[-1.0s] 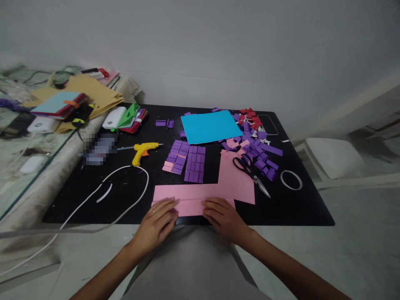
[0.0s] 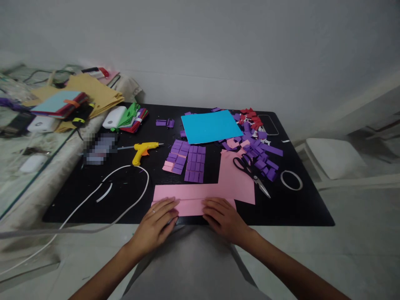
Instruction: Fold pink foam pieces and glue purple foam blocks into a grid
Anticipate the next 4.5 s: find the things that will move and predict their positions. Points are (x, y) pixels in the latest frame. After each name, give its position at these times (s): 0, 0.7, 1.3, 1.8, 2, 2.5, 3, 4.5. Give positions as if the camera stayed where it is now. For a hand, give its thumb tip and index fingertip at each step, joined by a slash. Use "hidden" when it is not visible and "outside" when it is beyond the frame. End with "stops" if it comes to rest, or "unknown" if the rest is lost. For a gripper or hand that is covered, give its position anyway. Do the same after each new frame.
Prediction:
large pink creased sheet: (193, 200) (189, 197) (202, 190) (204, 184) (202, 183) (199, 184) (194, 189) (203, 185)
left hand: (174, 218)/(179, 215) (156, 201)/(144, 178) (194, 188)/(197, 181) (186, 182)/(181, 179) (183, 182)/(178, 180) (177, 180)/(175, 176) (186, 180)/(181, 170) (206, 197)/(195, 169)
right hand: (206, 215)/(201, 211) (217, 191)/(212, 191) (209, 190)/(208, 191) (220, 190)/(219, 182) (218, 192)/(223, 185) (218, 196)/(217, 184) (199, 190)/(200, 168) (193, 187)/(203, 169)

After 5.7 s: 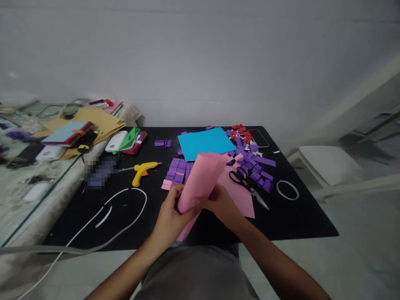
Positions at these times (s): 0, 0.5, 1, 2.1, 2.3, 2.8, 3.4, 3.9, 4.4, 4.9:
large pink creased sheet: (199, 188) (199, 194) (198, 233) (197, 237) (197, 237) (197, 237) (197, 238) (196, 235) (193, 206) (190, 201)
left hand: (200, 204)/(191, 190) (202, 211)/(195, 192) (189, 205)/(193, 202) (184, 230)/(190, 215) (184, 230)/(191, 214) (184, 230)/(191, 215) (182, 232)/(189, 217) (182, 235)/(190, 225) (180, 217)/(183, 211) (176, 209)/(179, 203)
right hand: (191, 201)/(193, 187) (193, 195)/(195, 185) (195, 222)/(187, 222) (199, 233)/(190, 226) (199, 233)/(190, 226) (200, 233)/(189, 226) (200, 235)/(189, 227) (201, 249)/(189, 227) (197, 210)/(195, 205) (194, 198)/(191, 199)

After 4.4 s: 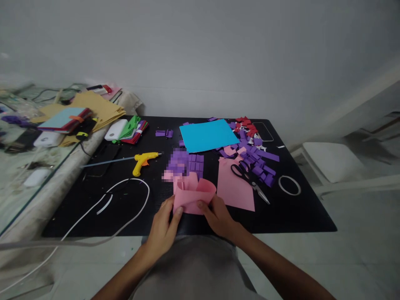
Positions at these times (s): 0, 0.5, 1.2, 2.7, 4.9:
large pink creased sheet: (194, 197) (191, 192) (210, 175) (219, 194) (210, 195)
left hand: (180, 208)/(183, 201) (177, 200)/(179, 194) (191, 183)/(189, 175) unknown
right hand: (198, 201)/(196, 196) (196, 189)/(192, 190) (212, 173)/(209, 174) (235, 192)/(230, 182) (228, 185)/(232, 180)

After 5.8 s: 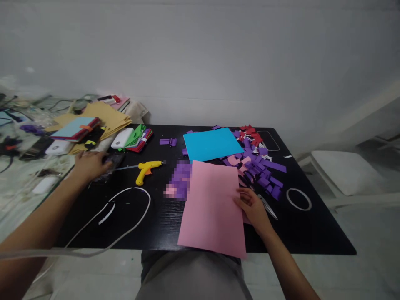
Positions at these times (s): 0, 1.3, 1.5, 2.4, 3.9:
large pink creased sheet: (213, 208) (214, 207) (213, 207) (202, 208) (205, 224)
left hand: (112, 163)/(106, 158) outside (186, 217)/(184, 217) (182, 198)/(180, 200) (192, 195)/(188, 201)
right hand: (232, 197)/(236, 191) (234, 195)/(239, 183) (232, 197)/(234, 186) (224, 200)/(228, 202) (213, 191)/(214, 180)

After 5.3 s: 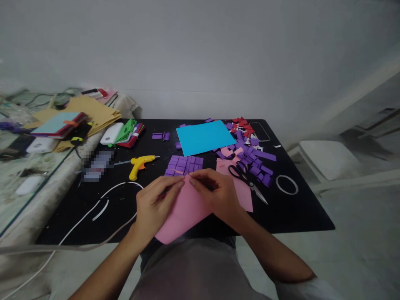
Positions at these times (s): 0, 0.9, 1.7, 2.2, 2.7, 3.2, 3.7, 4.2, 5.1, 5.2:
left hand: (180, 184)/(184, 180) (181, 185)/(184, 180) (180, 183)/(182, 176) (180, 183)/(183, 177) (183, 182)/(182, 181) (164, 175)/(164, 180) (162, 179)/(160, 183) (163, 183)/(161, 182) (165, 180)/(161, 189) (165, 184)/(161, 191)
right hand: (190, 180)/(188, 176) (190, 180)/(187, 177) (188, 178)/(184, 176) (187, 178)/(184, 175) (186, 181)/(183, 174) (205, 183)/(206, 172) (207, 178)/(206, 171) (205, 174)/(205, 174) (204, 191)/(203, 187) (208, 192)/(206, 188)

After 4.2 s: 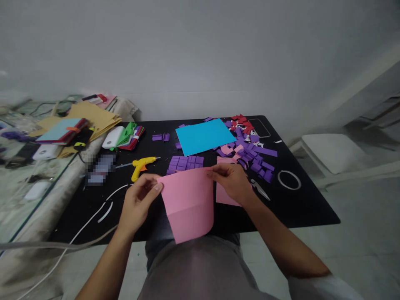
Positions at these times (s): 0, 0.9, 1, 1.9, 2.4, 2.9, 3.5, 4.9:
large pink creased sheet: (189, 203) (187, 211) (185, 213) (188, 214) (186, 215) (180, 204) (185, 201) (188, 207)
left hand: (164, 183)/(162, 182) (166, 181)/(163, 189) (166, 184)/(163, 192) (186, 207)/(191, 195) (193, 207)/(191, 188) (175, 184)/(171, 189) (166, 186)/(167, 181) (167, 179)/(169, 181)
right hand: (205, 172)/(204, 172) (206, 189)/(204, 186) (209, 191)/(208, 187) (200, 189)/(190, 187) (205, 195)/(202, 184) (203, 194)/(204, 188) (198, 179)/(200, 185) (200, 178)/(202, 184)

